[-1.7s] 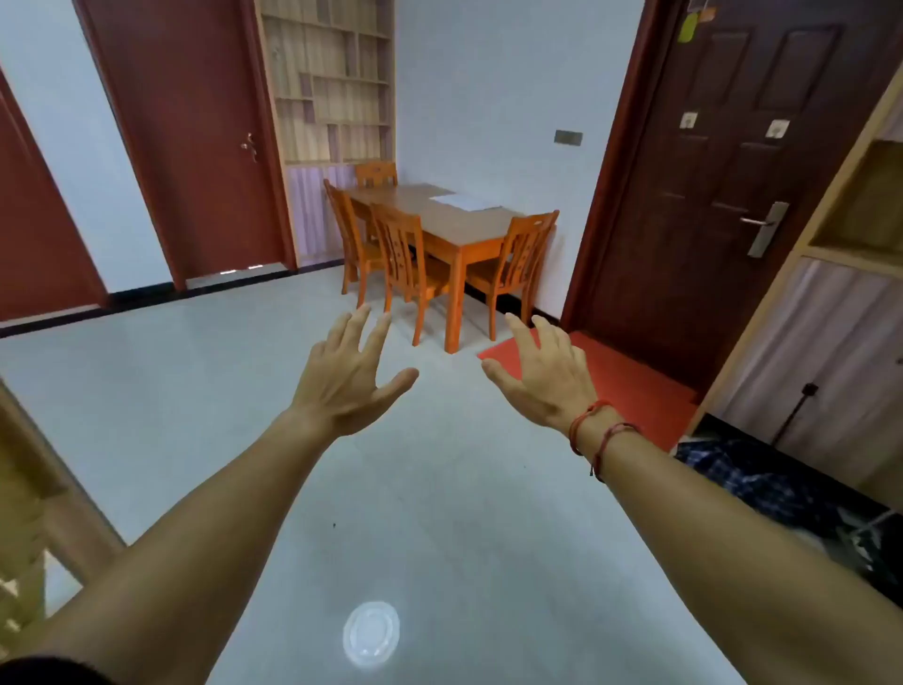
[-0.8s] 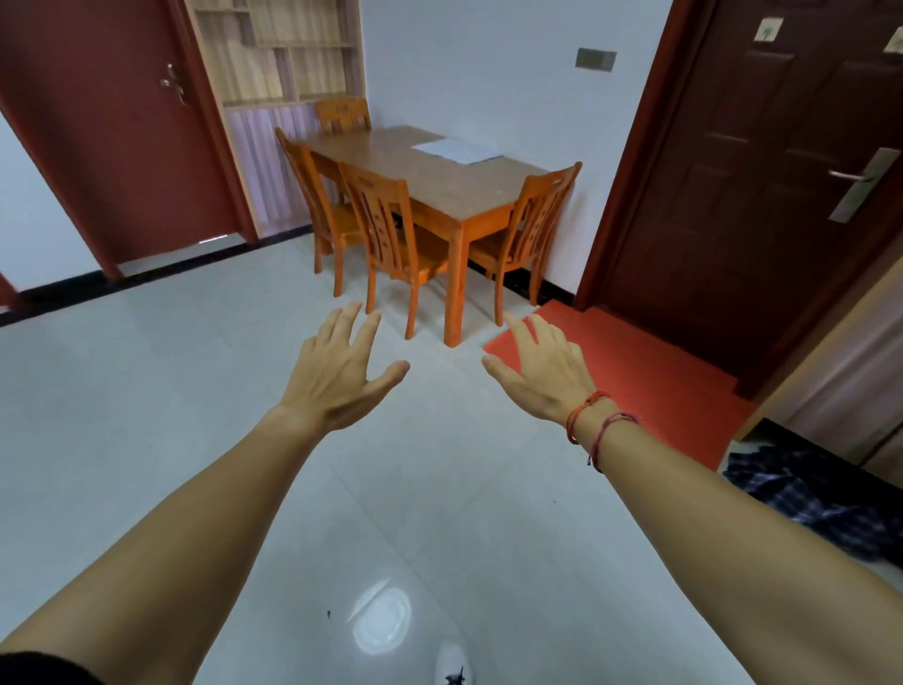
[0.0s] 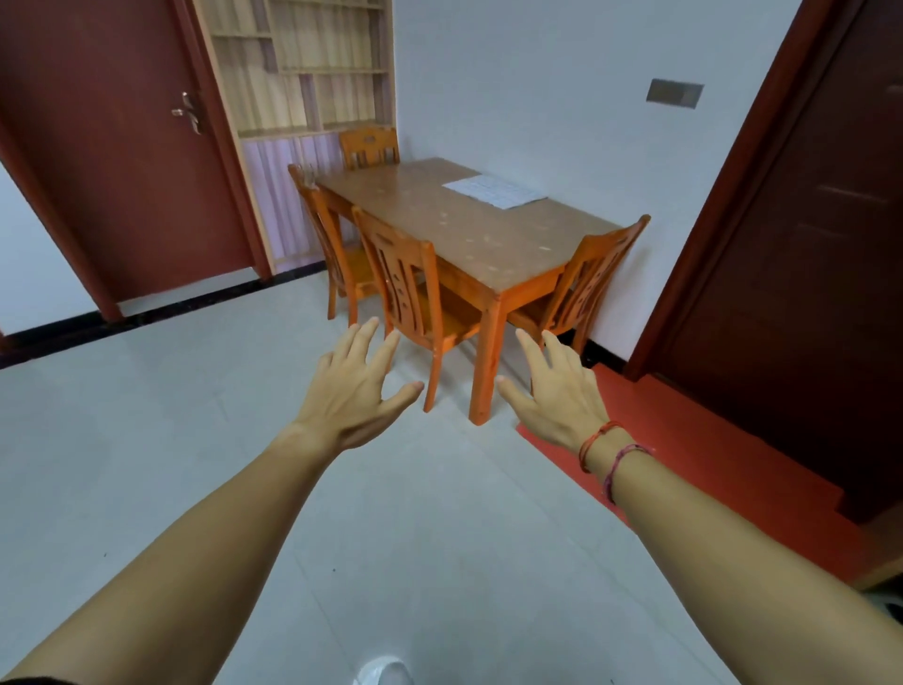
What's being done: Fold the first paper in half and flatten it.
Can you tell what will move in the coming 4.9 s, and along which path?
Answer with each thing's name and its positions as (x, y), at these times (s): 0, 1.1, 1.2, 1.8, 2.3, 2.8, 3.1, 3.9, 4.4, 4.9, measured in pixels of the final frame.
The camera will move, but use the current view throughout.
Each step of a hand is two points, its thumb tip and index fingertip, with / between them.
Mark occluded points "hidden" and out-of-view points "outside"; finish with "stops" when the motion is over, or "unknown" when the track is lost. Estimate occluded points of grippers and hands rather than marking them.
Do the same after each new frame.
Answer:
left hand: (418, 378)/(393, 327) (426, 199)/(413, 186) (428, 191)/(416, 178) (435, 176)/(429, 167) (449, 174)/(448, 171) (457, 180)/(456, 175) (468, 186)/(466, 178) (500, 204)/(498, 197) (501, 206)/(496, 211) (496, 202)/(496, 207)
right hand: (501, 376)/(524, 330) (469, 217)/(481, 203) (470, 211)/(481, 199) (471, 193)/(482, 183) (472, 184)/(482, 177) (483, 187)/(493, 181) (493, 189)/(502, 184) (506, 205)/(510, 201) (508, 208)/(508, 210) (508, 209)/(509, 202)

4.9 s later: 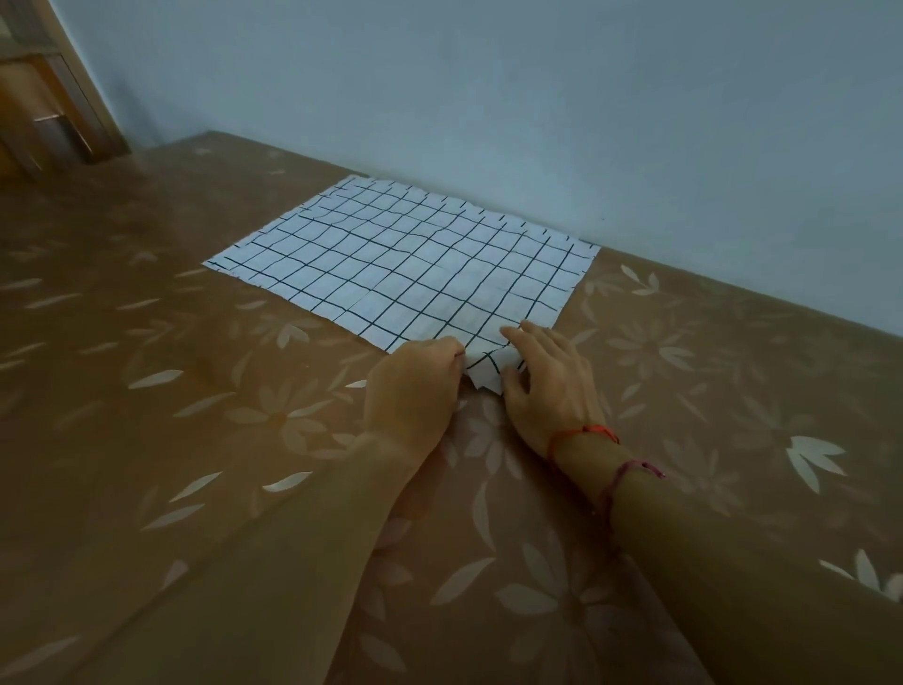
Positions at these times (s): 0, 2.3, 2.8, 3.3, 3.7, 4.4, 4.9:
white grid-patterned paper sheet: (412, 266) hidden hidden hidden outside outside outside

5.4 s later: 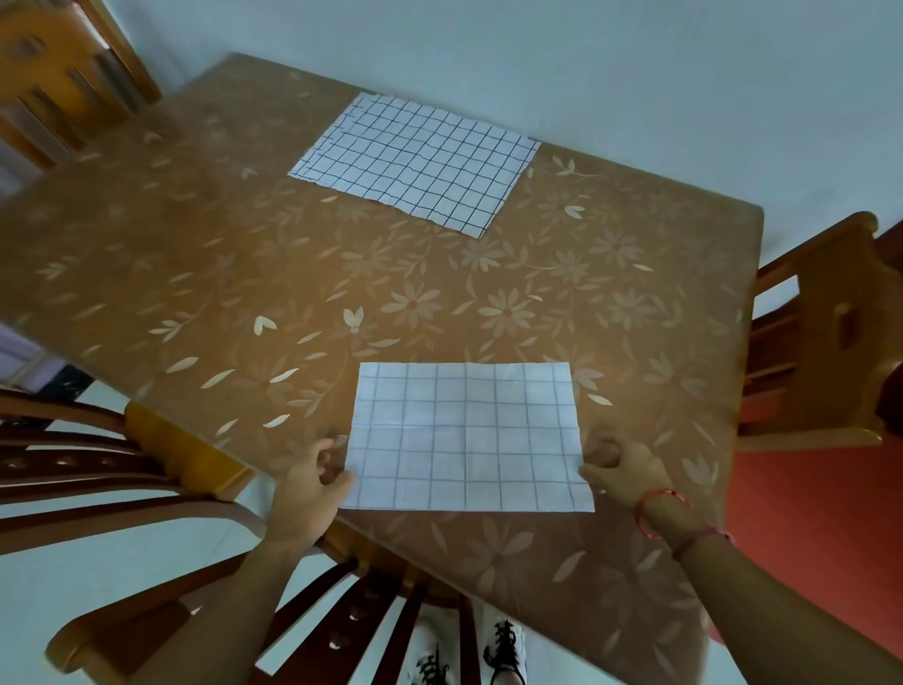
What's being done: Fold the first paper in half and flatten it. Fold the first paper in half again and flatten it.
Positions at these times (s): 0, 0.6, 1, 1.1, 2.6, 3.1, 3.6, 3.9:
left hand: (356, 468)/(339, 442) (462, 572)/(459, 500) (452, 567)/(441, 509) (440, 569)/(425, 515) (446, 546)/(448, 498) (446, 546)/(449, 497) (446, 549)/(449, 497) (453, 546)/(449, 493)
right hand: (580, 471)/(591, 445) (453, 562)/(472, 508) (450, 570)/(470, 520) (452, 574)/(478, 522) (573, 468)/(575, 462) unknown

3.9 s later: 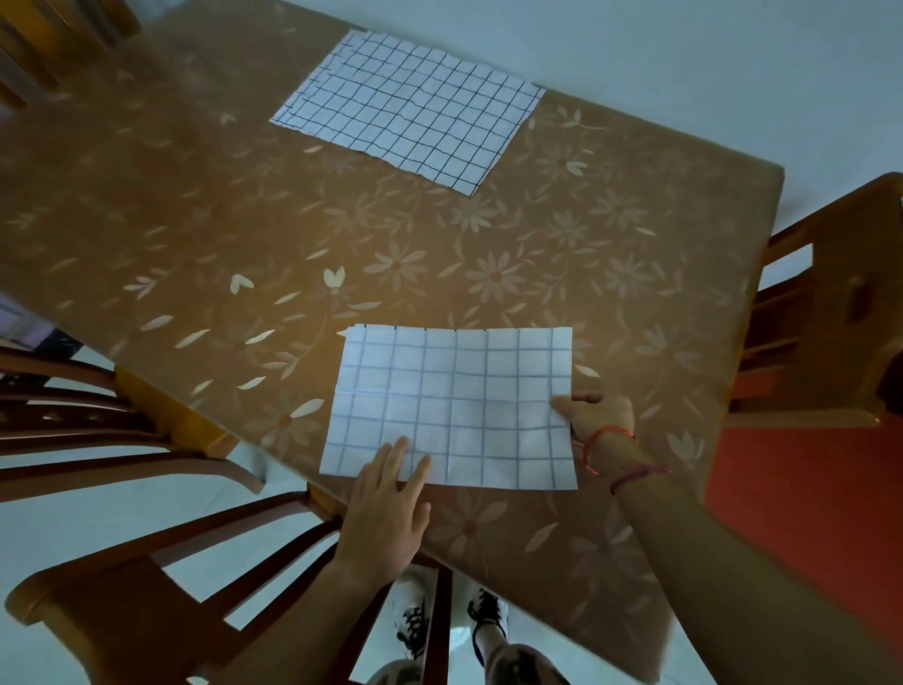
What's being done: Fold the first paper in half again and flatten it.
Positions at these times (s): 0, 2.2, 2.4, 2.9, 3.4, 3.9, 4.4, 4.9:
white grid-patterned paper sheet: (453, 404) (485, 412) (487, 403) stops
left hand: (426, 512)/(424, 460) (405, 448)/(406, 453) (410, 413)/(403, 433) (413, 437)/(399, 401) (405, 447)/(400, 419) (456, 499)/(458, 452) (429, 508)/(422, 460) (427, 506)/(421, 458)
right hand: (547, 403)/(556, 404) (589, 483)/(594, 475) (557, 424)/(569, 435) (548, 430)/(560, 412) (551, 439)/(560, 414) (458, 485)/(469, 439) (424, 510)/(436, 455) (421, 505)/(436, 456)

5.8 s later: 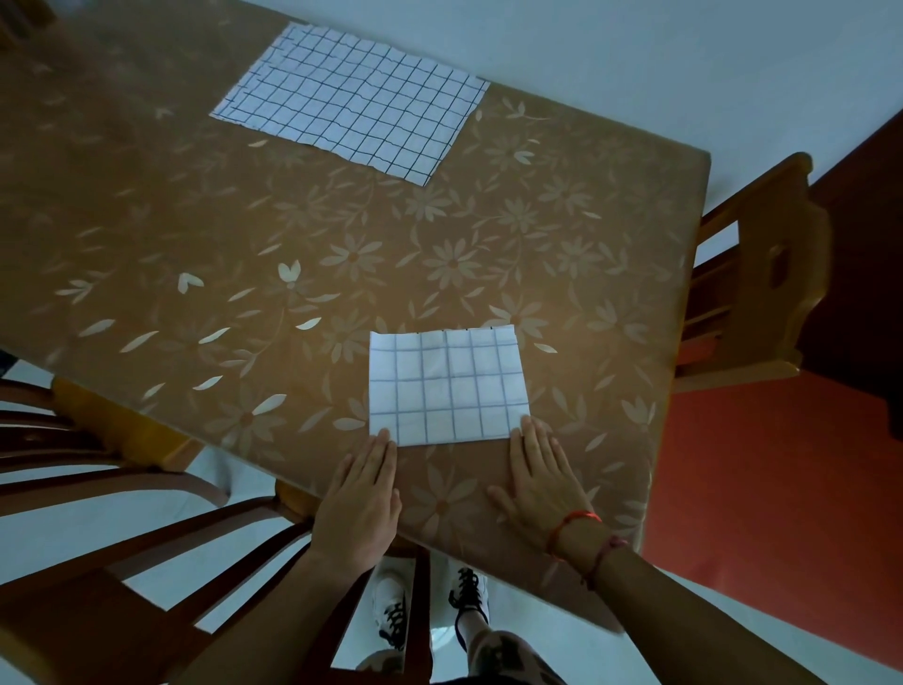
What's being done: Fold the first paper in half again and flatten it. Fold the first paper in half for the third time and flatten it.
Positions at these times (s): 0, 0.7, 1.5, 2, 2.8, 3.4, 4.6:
white grid-patterned paper sheet: (447, 386) (449, 384) (448, 383) (459, 375) (449, 389) (449, 436) (446, 404)
left hand: (394, 495)/(387, 447) (393, 497)/(389, 449) (392, 495)/(390, 447) (409, 465)/(401, 416) (410, 451)/(423, 425) (394, 479)/(404, 458) (391, 440)/(380, 413)
right hand: (488, 480)/(520, 433) (557, 405)/(560, 387) (508, 380)/(515, 382) (521, 393)/(527, 390) (484, 461)/(482, 436) (512, 461)/(502, 465) (500, 426)/(500, 384)

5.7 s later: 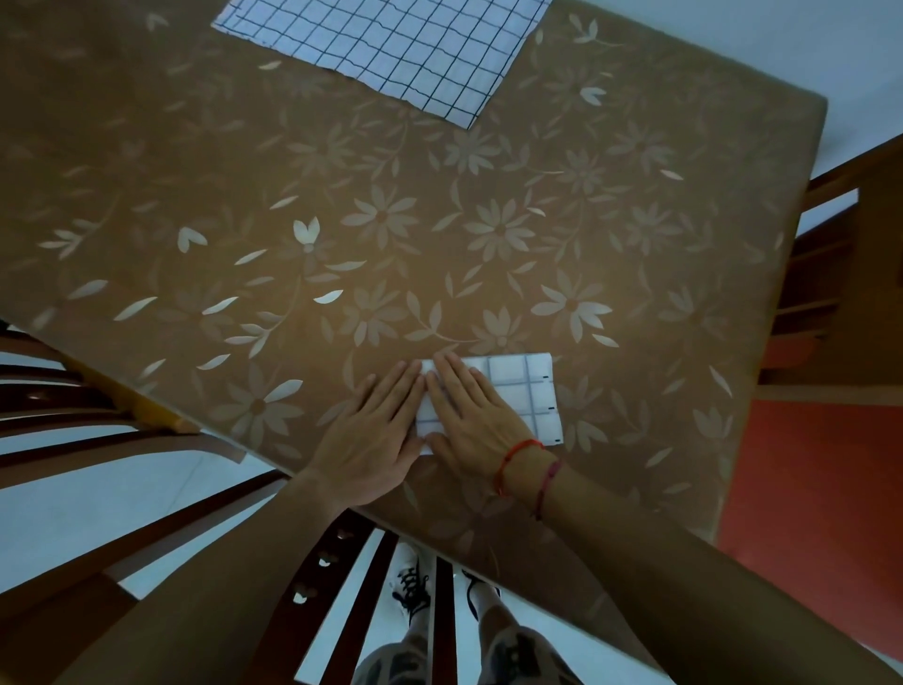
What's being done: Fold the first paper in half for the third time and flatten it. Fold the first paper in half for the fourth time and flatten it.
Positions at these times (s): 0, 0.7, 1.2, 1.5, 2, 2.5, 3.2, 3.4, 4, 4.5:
white grid-patterned paper sheet: (488, 403) (482, 405) (483, 403) (485, 404) (485, 404) (486, 404) (486, 404) (487, 412) (489, 431) (488, 415)
left hand: (428, 431)/(417, 375) (420, 433)/(415, 373) (419, 431)/(416, 373) (422, 430)/(417, 374) (420, 432)/(415, 376) (422, 429)/(418, 370) (446, 456)/(449, 421) (447, 466)/(447, 437) (448, 468)/(445, 460) (441, 444)/(442, 439)
right hand: (429, 429)/(438, 378) (516, 426)/(527, 365) (528, 428)/(546, 375) (508, 399)/(504, 337) (507, 391)/(517, 361) (514, 366)/(523, 378) (514, 424)/(519, 420) (516, 438)/(522, 436) (541, 478)/(523, 440) (524, 446)/(524, 437)

